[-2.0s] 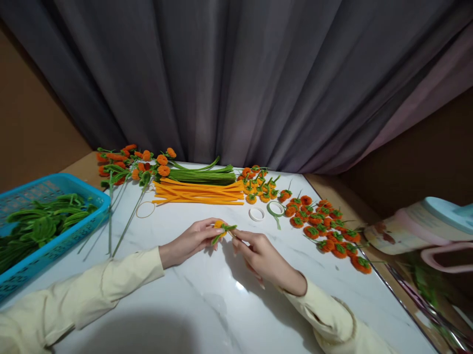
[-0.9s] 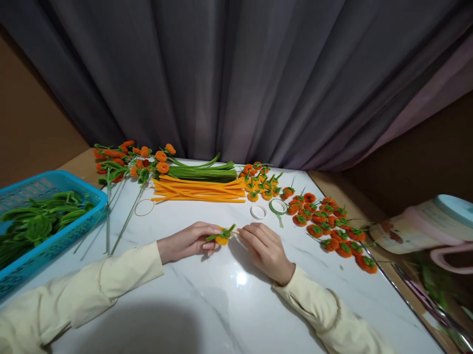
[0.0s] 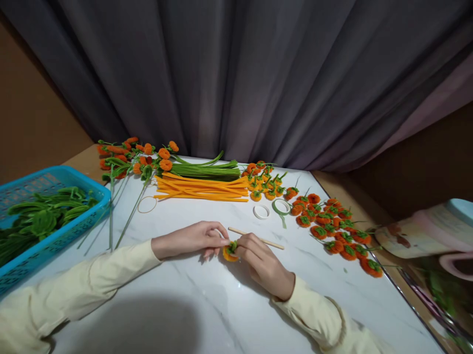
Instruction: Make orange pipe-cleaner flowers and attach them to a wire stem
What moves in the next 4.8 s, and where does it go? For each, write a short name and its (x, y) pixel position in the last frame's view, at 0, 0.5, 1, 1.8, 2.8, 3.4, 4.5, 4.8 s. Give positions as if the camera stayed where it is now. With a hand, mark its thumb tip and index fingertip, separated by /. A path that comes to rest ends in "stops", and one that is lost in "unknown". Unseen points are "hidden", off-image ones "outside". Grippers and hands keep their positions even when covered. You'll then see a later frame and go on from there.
orange pipe-cleaner flower with green stem: (231, 251) (233, 250) (229, 255) (228, 257) (229, 253) (229, 253) (229, 245) (227, 239)
left hand: (231, 240)/(230, 244) (233, 247)/(227, 257) (232, 247)/(234, 244) (232, 248)/(229, 246) (231, 245)/(229, 243) (231, 245)/(231, 245) (229, 246)/(230, 249) (230, 237)/(231, 231)
right hand: (243, 254)/(231, 259) (243, 259)/(231, 254) (242, 261)/(229, 258) (244, 264)/(233, 262) (244, 263)/(232, 255) (246, 261)/(234, 257) (233, 249)/(234, 256) (238, 243)/(237, 247)

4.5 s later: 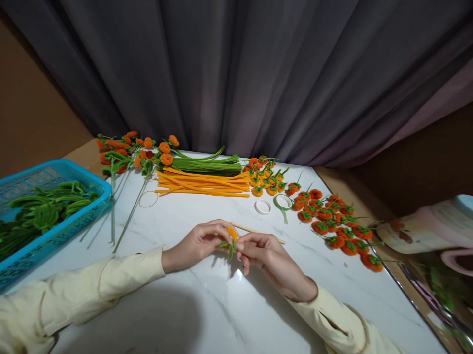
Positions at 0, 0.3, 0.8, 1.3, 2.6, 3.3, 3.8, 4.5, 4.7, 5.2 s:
orange pipe-cleaner flower with green stem: (231, 240) (229, 234) (229, 237) (229, 238) (230, 237) (230, 233) (228, 229) (230, 242) stops
left hand: (231, 240)/(232, 244) (232, 232)/(232, 226) (233, 234)/(232, 228) (233, 234)/(232, 233) (233, 238)/(230, 234) (232, 232)/(230, 229) (231, 232)/(234, 229) (233, 248)/(235, 242) stops
right hand: (235, 243)/(236, 251) (240, 238)/(239, 242) (249, 244)/(232, 241) (246, 246)/(232, 241) (242, 251)/(234, 238) (249, 248)/(236, 234) (250, 241)/(240, 229) (247, 249)/(228, 239) (247, 246)/(232, 237) (244, 243)/(237, 241)

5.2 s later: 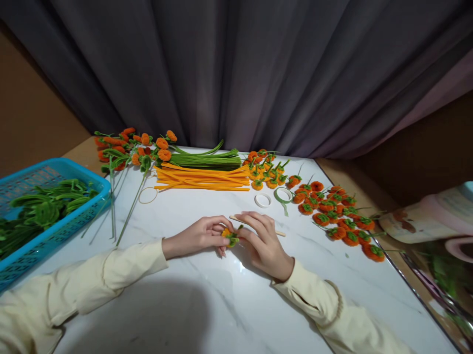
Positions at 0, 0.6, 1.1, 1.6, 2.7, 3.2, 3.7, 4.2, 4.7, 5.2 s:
orange pipe-cleaner flower with green stem: (231, 237) (230, 233) (230, 237) (232, 232) (233, 234) (235, 239) (233, 233) (238, 246) (233, 242) (231, 243)
left hand: (233, 241)/(233, 234) (227, 237)/(229, 227) (225, 242)/(228, 231) (231, 240)/(231, 225) (231, 231)/(231, 231) (230, 236)/(234, 240) (231, 241)/(235, 234) (230, 254)/(240, 252) (237, 237)/(243, 232) (235, 235)/(237, 239)
right hand: (243, 236)/(236, 233) (252, 234)/(240, 233) (249, 239)/(240, 238) (258, 237)/(243, 230) (246, 234)/(236, 236) (250, 240)/(238, 241) (253, 243)/(238, 240) (252, 249)/(241, 248) (250, 238)/(237, 233) (250, 247)/(242, 246)

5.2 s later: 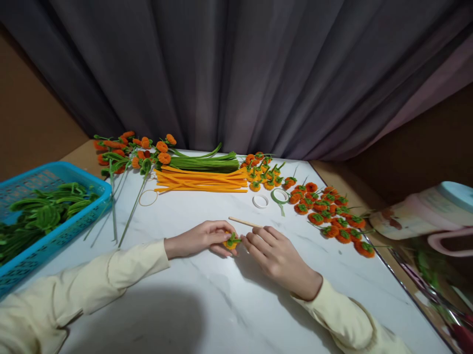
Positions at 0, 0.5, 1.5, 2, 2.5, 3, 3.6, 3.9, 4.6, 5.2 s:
orange pipe-cleaner flower with green stem: (231, 242) (232, 240) (229, 231) (230, 233) (229, 229) (228, 231) stops
left hand: (236, 235)/(237, 238) (235, 235)/(235, 234) (231, 224)/(229, 225) (232, 227)/(229, 227) (230, 230)/(230, 227) (230, 225)/(229, 225) (231, 229)/(229, 229) (231, 233)/(229, 230) (230, 238)/(230, 233) (229, 238)/(231, 234)
right hand: (249, 246)/(242, 245) (249, 234)/(241, 226) (257, 224)/(240, 222) (260, 235)/(251, 236) (256, 246)/(234, 230) (262, 249)/(238, 232) (261, 243)/(241, 238) (255, 243)/(238, 242) (269, 242)/(238, 228) (261, 240)/(237, 231)

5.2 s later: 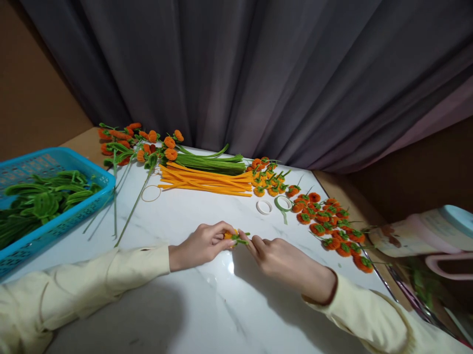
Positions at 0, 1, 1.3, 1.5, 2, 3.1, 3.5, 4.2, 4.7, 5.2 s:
right hand: (265, 247)/(241, 236) (258, 253)/(235, 240) (259, 255)/(239, 244) (251, 251)/(240, 256) (247, 246)/(243, 257) (253, 251)/(242, 238) (252, 250)/(241, 238) (257, 248)/(242, 246) (244, 249)/(243, 258) (246, 247)/(236, 253)

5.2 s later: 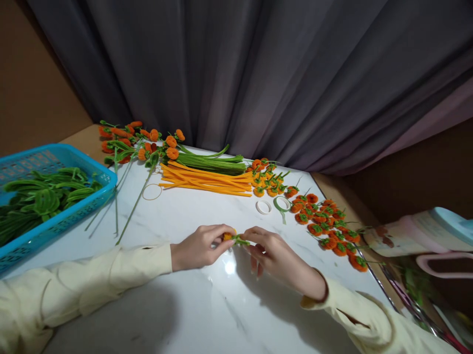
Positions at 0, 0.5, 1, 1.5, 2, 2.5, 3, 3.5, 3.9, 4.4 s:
thin wooden stick: (281, 273) (283, 278) (285, 283) (284, 284) (272, 247) (285, 226) stops
left hand: (233, 242)/(238, 238) (233, 247)/(239, 243) (233, 253)/(239, 241) (235, 246)/(237, 233) (233, 241)/(235, 234) (235, 244)/(236, 241) stops
right hand: (246, 245)/(237, 251) (242, 248)/(234, 248) (247, 253)/(237, 246) (245, 247)/(233, 245) (253, 237)/(244, 232) (251, 255)/(242, 246) (245, 250)/(242, 255) stops

